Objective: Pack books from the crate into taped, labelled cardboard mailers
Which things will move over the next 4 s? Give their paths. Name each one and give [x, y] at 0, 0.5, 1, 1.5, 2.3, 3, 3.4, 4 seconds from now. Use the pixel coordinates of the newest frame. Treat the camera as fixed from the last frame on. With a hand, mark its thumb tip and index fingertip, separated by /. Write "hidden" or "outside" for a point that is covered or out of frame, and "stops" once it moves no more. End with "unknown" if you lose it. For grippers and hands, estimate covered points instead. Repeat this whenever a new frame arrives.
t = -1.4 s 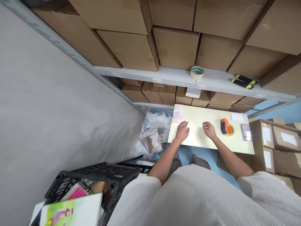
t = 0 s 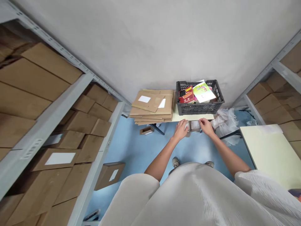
small cardboard box with white label: [148, 100] [148, 100] [148, 100] [145, 103] [145, 99] [173, 99] [208, 123] [248, 144]
left hand: [187, 127]/[189, 121] [157, 123]/[158, 118] [144, 114]/[145, 109] [138, 105]/[140, 102] [137, 101]/[134, 95] [164, 98]/[162, 90] [198, 117]/[199, 110] [236, 131]/[241, 124]
right hand: [200, 122]/[199, 122] [168, 120]/[167, 120] [158, 111]/[156, 111] [155, 108]/[156, 106] [153, 102]/[154, 102] [184, 106]/[185, 104] [221, 139]/[222, 136] [260, 165]/[264, 165]

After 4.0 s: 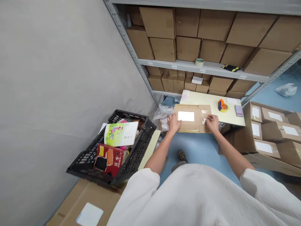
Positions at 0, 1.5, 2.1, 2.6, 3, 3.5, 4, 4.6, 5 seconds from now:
small cardboard box with white label: [193, 119] [201, 94] stops
orange and blue tape dispenser: [222, 105] [222, 105] [222, 105] [222, 105] [222, 105] [222, 105] [220, 105] [219, 104] [219, 88]
left hand: [181, 121]/[177, 114] [191, 93]/[192, 93] [195, 93]/[196, 93] [196, 92]/[195, 91] [196, 91]/[193, 89] [201, 94]/[202, 95] [203, 96]/[203, 94] stops
right hand: [208, 120]/[208, 117] [213, 91]/[212, 91] [213, 90]/[212, 92] [211, 94]/[213, 88] [213, 92]/[212, 93] [212, 95]/[212, 94] [219, 105]/[219, 106] [220, 105]/[220, 106] [223, 87]/[221, 89]

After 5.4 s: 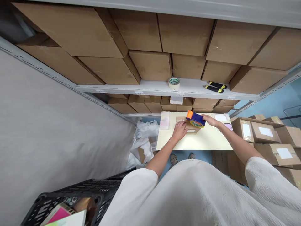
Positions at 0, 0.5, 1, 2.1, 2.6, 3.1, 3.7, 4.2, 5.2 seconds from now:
orange and blue tape dispenser: [196, 119] [196, 119] [196, 119] [190, 119] [192, 119] [189, 119] [190, 119] [189, 118] [199, 119]
left hand: [187, 129]/[188, 124] [187, 129]/[188, 124] [184, 118]/[186, 120] [177, 119]/[176, 121] [168, 121]/[169, 122] [170, 122]/[171, 123] [176, 122]/[175, 124] [184, 128]/[183, 113] [182, 131]/[183, 116]
right hand: [202, 118]/[202, 119] [200, 126]/[199, 119] [200, 126]/[200, 120] [197, 126]/[196, 120] [199, 125]/[199, 118] [198, 124]/[198, 118] [198, 123]/[198, 118] [197, 123]/[195, 118] [209, 123]/[205, 119]

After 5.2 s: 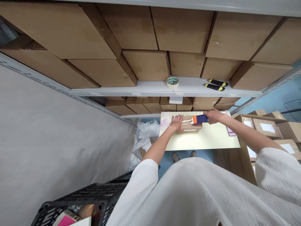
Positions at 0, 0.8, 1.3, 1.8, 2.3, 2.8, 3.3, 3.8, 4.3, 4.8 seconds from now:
small cardboard box with white label: [189, 124] [191, 124] [192, 123] [191, 124] [192, 125] [191, 128] [191, 128] [191, 128] [191, 129] [191, 132]
orange and blue tape dispenser: [200, 119] [214, 120] [215, 120] [215, 121] [209, 121] [211, 125] [214, 122] [213, 124] [214, 127] [214, 127]
left hand: [183, 131]/[184, 116] [183, 131]/[184, 116] [183, 131]/[184, 116] [183, 131]/[184, 116] [184, 132]/[185, 117] [183, 134]/[184, 119] [183, 135]/[183, 119] [184, 135]/[183, 119] [185, 135]/[184, 120] [186, 128]/[181, 123]
right hand: [211, 122]/[206, 118] [223, 124]/[219, 119] [223, 124]/[220, 120] [224, 124]/[220, 120] [215, 124]/[212, 120] [211, 128]/[213, 126] [216, 121]/[217, 123] [214, 128]/[215, 126] [202, 124]/[204, 120] [195, 128]/[200, 122]

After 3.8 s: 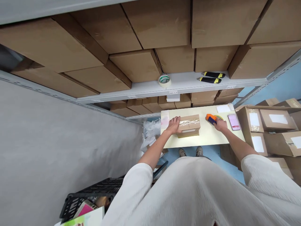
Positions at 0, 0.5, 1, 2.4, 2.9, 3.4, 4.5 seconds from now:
left hand: [182, 132]/[181, 117] [184, 133]/[181, 117] [184, 125]/[180, 120] [179, 120]/[174, 118] [174, 120]/[173, 120] [180, 125]/[183, 120] [169, 122]/[168, 118]
right hand: [214, 123]/[215, 120] [200, 120]/[203, 115] [194, 124]/[199, 118] [196, 119]/[200, 116] [201, 119]/[201, 117] [194, 123]/[188, 122] [194, 133]/[191, 117]

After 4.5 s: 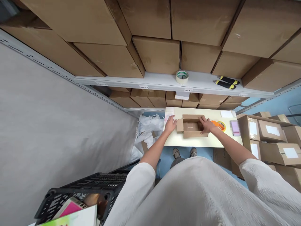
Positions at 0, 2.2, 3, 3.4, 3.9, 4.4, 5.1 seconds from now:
pink and white wrapped booklet: [169, 115] [193, 117] [194, 128] [194, 128] [194, 128] hidden hidden
left hand: [176, 120]/[175, 115] [185, 119]/[187, 117] [175, 120]/[175, 116] [179, 128]/[182, 121] [185, 134]/[186, 125] [184, 126]/[181, 118] [184, 128]/[187, 123]
right hand: [199, 134]/[197, 118] [201, 133]/[202, 115] [209, 123]/[211, 115] [210, 124]/[209, 120] [206, 127]/[206, 118] [207, 123]/[206, 117] [204, 127]/[204, 123]

